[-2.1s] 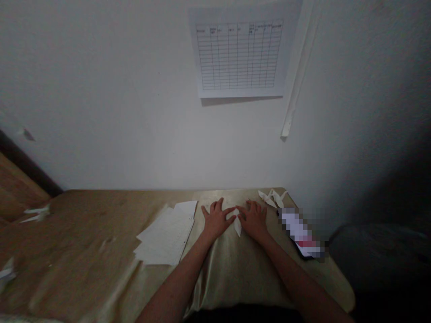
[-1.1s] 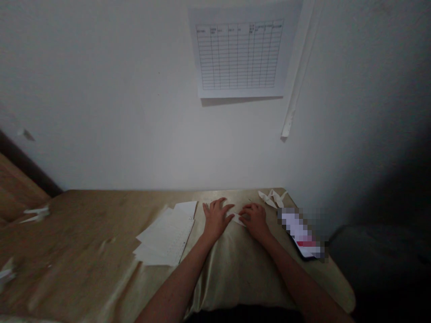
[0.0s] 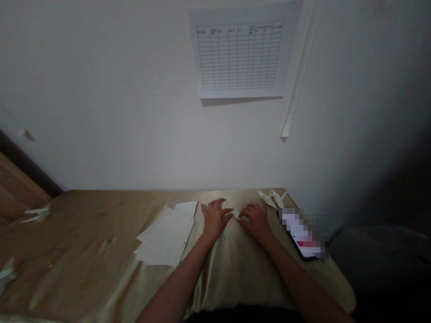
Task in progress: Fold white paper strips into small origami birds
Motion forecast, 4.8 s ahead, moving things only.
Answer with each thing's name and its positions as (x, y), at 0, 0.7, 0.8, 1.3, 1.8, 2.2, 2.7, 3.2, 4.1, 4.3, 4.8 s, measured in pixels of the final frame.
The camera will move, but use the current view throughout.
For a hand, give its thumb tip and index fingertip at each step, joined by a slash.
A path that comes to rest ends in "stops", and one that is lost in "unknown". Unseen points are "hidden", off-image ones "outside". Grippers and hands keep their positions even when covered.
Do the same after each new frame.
folded white paper piece: (236, 215) (240, 225) (240, 225) (240, 225) (239, 223) (237, 219) (236, 217) stops
left hand: (231, 215)/(233, 211) (236, 222)/(235, 213) (236, 222)/(236, 213) (235, 222)/(234, 219) (234, 228)/(235, 222) (234, 225)/(235, 224) (234, 225)/(234, 224) (233, 221)/(233, 222) (233, 222)/(233, 218) (233, 222)/(233, 222) (234, 221)/(234, 217)

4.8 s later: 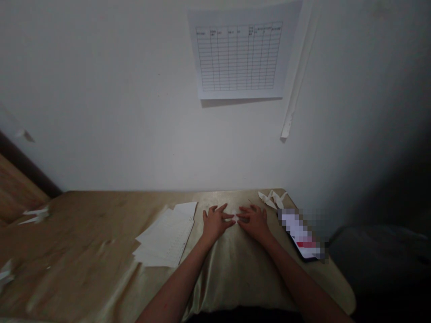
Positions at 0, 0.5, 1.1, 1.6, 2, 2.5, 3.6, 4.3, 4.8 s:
right hand: (239, 221)/(236, 216) (240, 222)/(234, 212) (241, 222)/(237, 216) (240, 218)/(239, 216) (241, 215)/(239, 208) (240, 216)/(237, 214) (242, 215)/(240, 214) (243, 214)/(240, 213) (241, 216)/(238, 211)

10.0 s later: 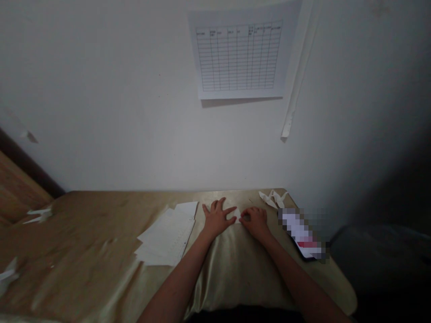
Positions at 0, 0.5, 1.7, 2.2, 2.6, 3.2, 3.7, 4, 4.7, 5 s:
left hand: (235, 219)/(236, 208) (234, 219)/(236, 207) (232, 221)/(234, 221) (234, 227)/(235, 223) (233, 228)/(235, 226) (232, 227)/(235, 225) (235, 226)/(237, 225) (235, 226)/(235, 225) (235, 225)/(229, 205) (232, 222)/(228, 203)

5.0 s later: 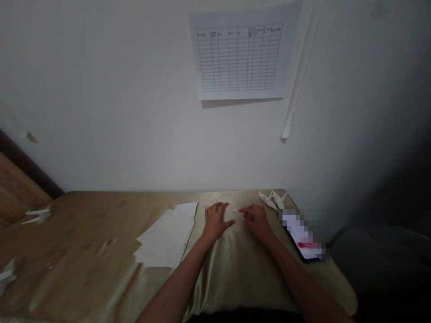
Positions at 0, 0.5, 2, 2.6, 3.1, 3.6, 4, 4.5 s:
left hand: (232, 222)/(228, 204) (229, 219)/(227, 204) (234, 225)/(234, 219) (236, 226)/(236, 220) (235, 226)/(235, 222) stops
right hand: (246, 216)/(239, 211) (246, 218)/(240, 215) (242, 222)/(240, 216) (244, 221)/(242, 221) (245, 223)/(240, 224) stops

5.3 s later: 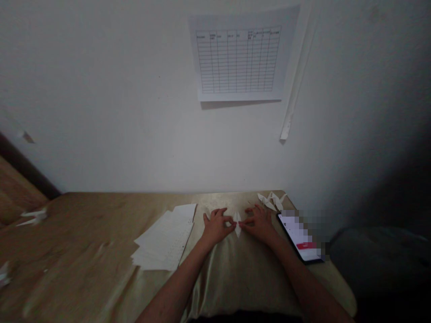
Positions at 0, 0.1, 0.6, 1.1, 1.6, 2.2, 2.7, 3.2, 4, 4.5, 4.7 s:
folded white paper piece: (238, 224) (238, 224) (238, 224) (238, 223) (240, 222) (241, 213) (238, 218) stops
left hand: (235, 228)/(235, 225) (235, 228)/(234, 226) (237, 238)/(236, 226) (238, 238)/(233, 215) (237, 235)/(237, 213) (234, 223)/(237, 212) (237, 225)/(238, 215) (238, 221)/(238, 217) stops
right hand: (241, 225)/(242, 226) (240, 227)/(242, 226) (241, 233)/(240, 225) (242, 222)/(241, 216) (244, 216)/(244, 215) (248, 208)/(248, 211) (240, 215)/(240, 216) (240, 216)/(240, 217) (241, 218)/(239, 218) stops

